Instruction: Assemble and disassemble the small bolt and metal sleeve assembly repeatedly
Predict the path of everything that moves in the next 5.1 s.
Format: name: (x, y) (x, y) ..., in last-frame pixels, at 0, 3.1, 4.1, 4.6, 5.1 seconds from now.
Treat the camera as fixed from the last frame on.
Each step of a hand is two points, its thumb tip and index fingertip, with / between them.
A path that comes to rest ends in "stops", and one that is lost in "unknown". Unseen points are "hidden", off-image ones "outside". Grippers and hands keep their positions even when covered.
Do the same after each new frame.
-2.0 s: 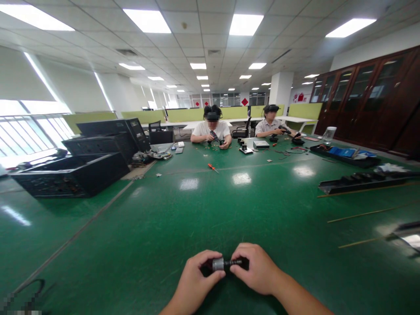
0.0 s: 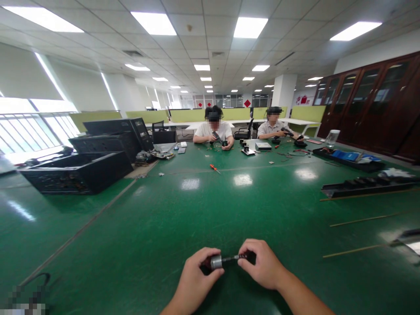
right hand: (240, 261)/(241, 262) (245, 292)/(244, 287) (247, 291)/(241, 282) (246, 271)/(237, 249) (236, 267)/(233, 258)

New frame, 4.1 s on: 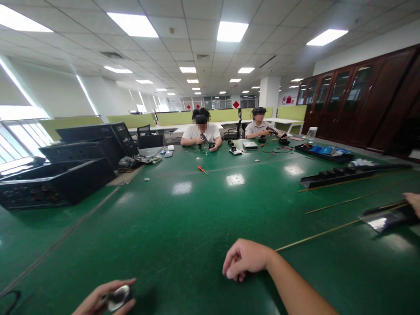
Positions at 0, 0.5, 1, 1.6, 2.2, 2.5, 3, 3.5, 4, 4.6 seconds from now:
right hand: (227, 283)/(224, 276) (227, 265)/(221, 246) (219, 263)/(217, 255) (222, 257)/(216, 254) (221, 257)/(218, 254) stops

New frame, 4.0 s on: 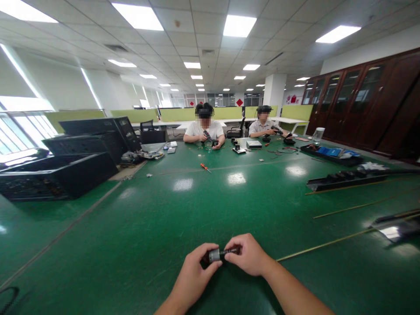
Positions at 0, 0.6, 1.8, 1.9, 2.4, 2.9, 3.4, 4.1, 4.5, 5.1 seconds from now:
right hand: (227, 257)/(224, 256) (228, 257)/(225, 256) (229, 255)/(227, 254) (230, 255)/(227, 253) (231, 253)/(229, 252) (232, 252)/(230, 252) (233, 250)/(231, 250) stops

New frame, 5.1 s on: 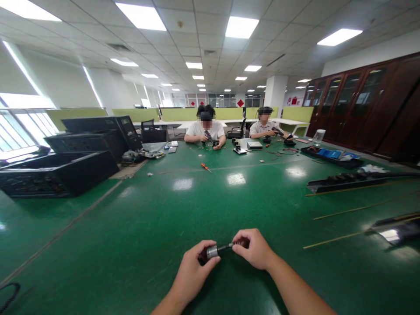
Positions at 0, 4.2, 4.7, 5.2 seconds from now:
right hand: (233, 247)/(233, 247) (233, 242)/(230, 240) (231, 255)/(226, 228) (229, 257)/(223, 247)

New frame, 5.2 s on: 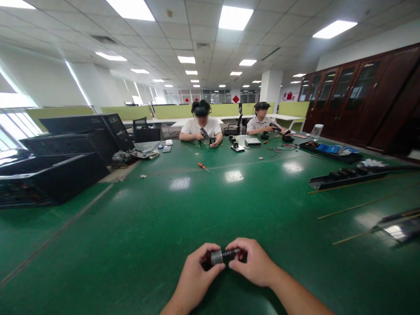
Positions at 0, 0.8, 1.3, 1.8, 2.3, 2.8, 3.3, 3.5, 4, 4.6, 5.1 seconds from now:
right hand: (233, 265)/(226, 254) (230, 261)/(227, 259) (230, 261)/(227, 260) (230, 260)/(228, 260) (231, 260)/(229, 260) (230, 259)/(229, 261) (231, 259)/(230, 260) stops

